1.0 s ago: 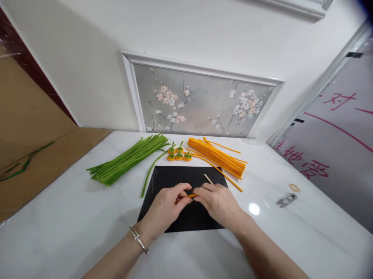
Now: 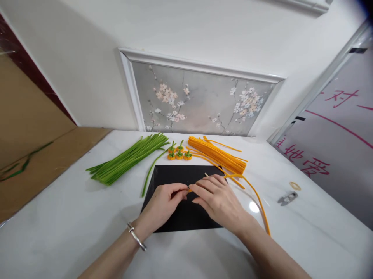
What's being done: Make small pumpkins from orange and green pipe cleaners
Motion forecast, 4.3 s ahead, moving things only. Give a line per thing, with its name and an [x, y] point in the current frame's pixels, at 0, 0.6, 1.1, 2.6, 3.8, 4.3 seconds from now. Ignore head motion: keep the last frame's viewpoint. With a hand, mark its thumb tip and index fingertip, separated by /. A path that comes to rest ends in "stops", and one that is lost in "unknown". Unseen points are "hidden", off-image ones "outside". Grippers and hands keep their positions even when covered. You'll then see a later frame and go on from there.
long orange pipe cleaner: [233, 176] [246, 179] [261, 192] [239, 182] [237, 177] [240, 182]
wooden stick: [206, 175] [206, 175] [211, 180] [199, 208] [221, 215] [217, 204]
left hand: [187, 190]/[191, 197] [185, 180]/[187, 183] [177, 174]/[180, 177] [197, 205]/[197, 210] [202, 205]/[198, 213] [201, 202]/[197, 210]
right hand: [196, 197]/[190, 187] [206, 185]/[201, 186] [217, 185]/[222, 186] [200, 209]/[197, 189] [209, 189]/[200, 195] [209, 192]/[199, 195]

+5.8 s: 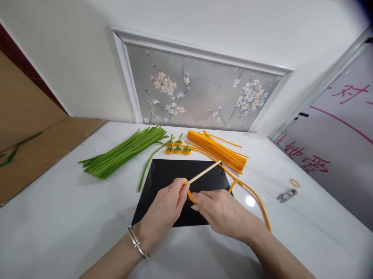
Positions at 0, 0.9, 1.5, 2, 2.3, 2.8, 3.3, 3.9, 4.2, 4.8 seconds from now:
long orange pipe cleaner: [235, 182] [242, 184] [202, 190] [200, 197] [199, 193] [236, 185] [233, 184] [232, 185] [231, 185] [191, 195]
wooden stick: [202, 174] [203, 177] [208, 196] [222, 200] [217, 189] [207, 176] [211, 175] [194, 165] [206, 173] [201, 174]
left hand: [187, 187]/[189, 189] [188, 186]/[194, 182] [193, 194]/[200, 185] [196, 198]/[208, 196] [191, 191]/[202, 188] [188, 186]/[193, 182] [187, 187]/[193, 182] [196, 191]/[197, 179] [189, 186]/[197, 183] [182, 185]/[189, 181]
right hand: [195, 207]/[198, 210] [200, 199]/[199, 210] [207, 181]/[204, 183] [207, 197]/[211, 207] [203, 200]/[198, 204] [194, 189]/[194, 179] [194, 186]/[191, 189] [195, 186]/[191, 187] [195, 188]/[189, 185] [197, 202]/[198, 210]

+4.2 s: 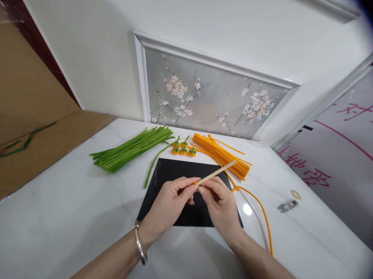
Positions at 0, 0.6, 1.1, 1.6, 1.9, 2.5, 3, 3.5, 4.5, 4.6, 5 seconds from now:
long orange pipe cleaner: [238, 188] [197, 195] [204, 189] [201, 194] [199, 186] [199, 193] [202, 187] [196, 187] [195, 185] [194, 185] [198, 190]
wooden stick: [213, 174] [209, 176] [217, 200] [224, 195] [212, 178] [200, 189] [218, 199] [213, 183] [207, 172] [205, 172] [200, 185]
left hand: [197, 185]/[204, 183] [190, 184]/[196, 181] [196, 193]/[200, 196] [196, 192]/[206, 192] [190, 183]/[198, 181] [188, 186]/[195, 188] [191, 191]/[199, 197] [191, 189]/[204, 184] [189, 181]/[195, 179] [187, 180]/[194, 177] [189, 186]/[196, 185]
right hand: [202, 188]/[197, 184] [204, 202]/[203, 210] [205, 181]/[208, 182] [202, 197]/[204, 198] [205, 200]/[200, 186] [207, 192]/[207, 194] [206, 177]/[207, 179] [204, 193]/[204, 198] [195, 194]/[194, 196] [197, 195]/[198, 202] [202, 193]/[205, 193]

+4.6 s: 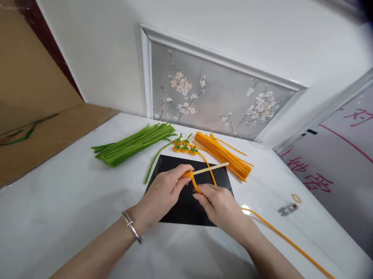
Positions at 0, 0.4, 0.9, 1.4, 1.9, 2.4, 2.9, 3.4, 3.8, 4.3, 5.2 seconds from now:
long orange pipe cleaner: [194, 183] [198, 188] [206, 190] [199, 188] [193, 192] [205, 186] [201, 187] [194, 190] [195, 189] [202, 190] [204, 193]
wooden stick: [206, 170] [201, 183] [222, 201] [217, 188] [203, 177] [214, 196] [218, 190] [202, 173] [207, 173] [211, 181] [221, 197]
left hand: [187, 177]/[195, 174] [189, 184]/[196, 183] [196, 194]/[204, 195] [192, 186]/[205, 178] [186, 179]/[193, 177] [190, 189]/[201, 192] [191, 186]/[203, 186] [185, 181]/[190, 182] [191, 179]/[196, 178] [194, 188]/[193, 192] [199, 195]/[206, 189]
right hand: [197, 193]/[198, 200] [203, 191]/[206, 191] [210, 181]/[208, 182] [202, 195]/[204, 200] [207, 203]/[206, 206] [213, 178]/[212, 175] [204, 190]/[207, 194] [199, 209]/[209, 215] [201, 210]/[208, 215] [211, 185]/[210, 187] [211, 187]/[209, 192]

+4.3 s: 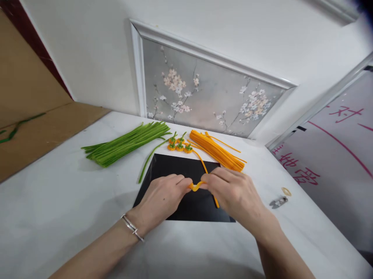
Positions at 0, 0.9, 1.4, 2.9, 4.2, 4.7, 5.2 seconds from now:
wooden stick: [205, 178] [214, 194] [209, 186] [204, 193] [205, 186] [202, 181] hidden
left hand: [188, 186]/[187, 190] [193, 193]/[200, 187] [191, 189]/[201, 181] [188, 189]/[192, 192] [190, 182]/[197, 179] [188, 185]/[195, 184] unknown
right hand: [204, 183]/[203, 184] [204, 185]/[203, 190] [203, 195]/[201, 177] [206, 177]/[203, 176] [196, 204]/[203, 207] [198, 206]/[206, 211] [204, 190]/[202, 193]

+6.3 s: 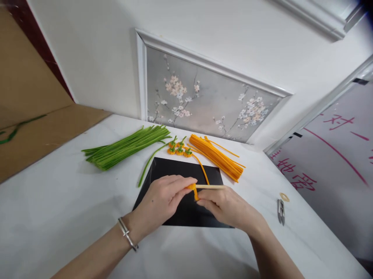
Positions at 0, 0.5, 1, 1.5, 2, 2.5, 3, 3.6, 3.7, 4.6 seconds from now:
long orange pipe cleaner: [195, 191] [191, 192] [195, 190] [200, 189] [195, 195] [194, 186] [193, 182] [197, 192] [197, 194] [198, 199]
wooden stick: [205, 187] [198, 179] [197, 183] [208, 201] [211, 200] [206, 182] [203, 177] [200, 187] [201, 190] [212, 201]
left hand: [188, 187]/[198, 183] [182, 182]/[191, 179] [185, 185]/[192, 184] [196, 197]/[194, 198] [195, 197]/[202, 186] [193, 189]/[203, 185] [189, 186]/[199, 174] [192, 190]/[194, 190] [194, 192]/[195, 192] [196, 197]/[201, 190]
right hand: [200, 200]/[202, 209] [200, 203]/[199, 206] [206, 192]/[206, 195] [207, 177]/[208, 177] [203, 193]/[207, 202] [196, 194]/[194, 192] [201, 191]/[202, 203] [204, 196]/[207, 199] [205, 193]/[210, 196] [202, 192]/[207, 201]

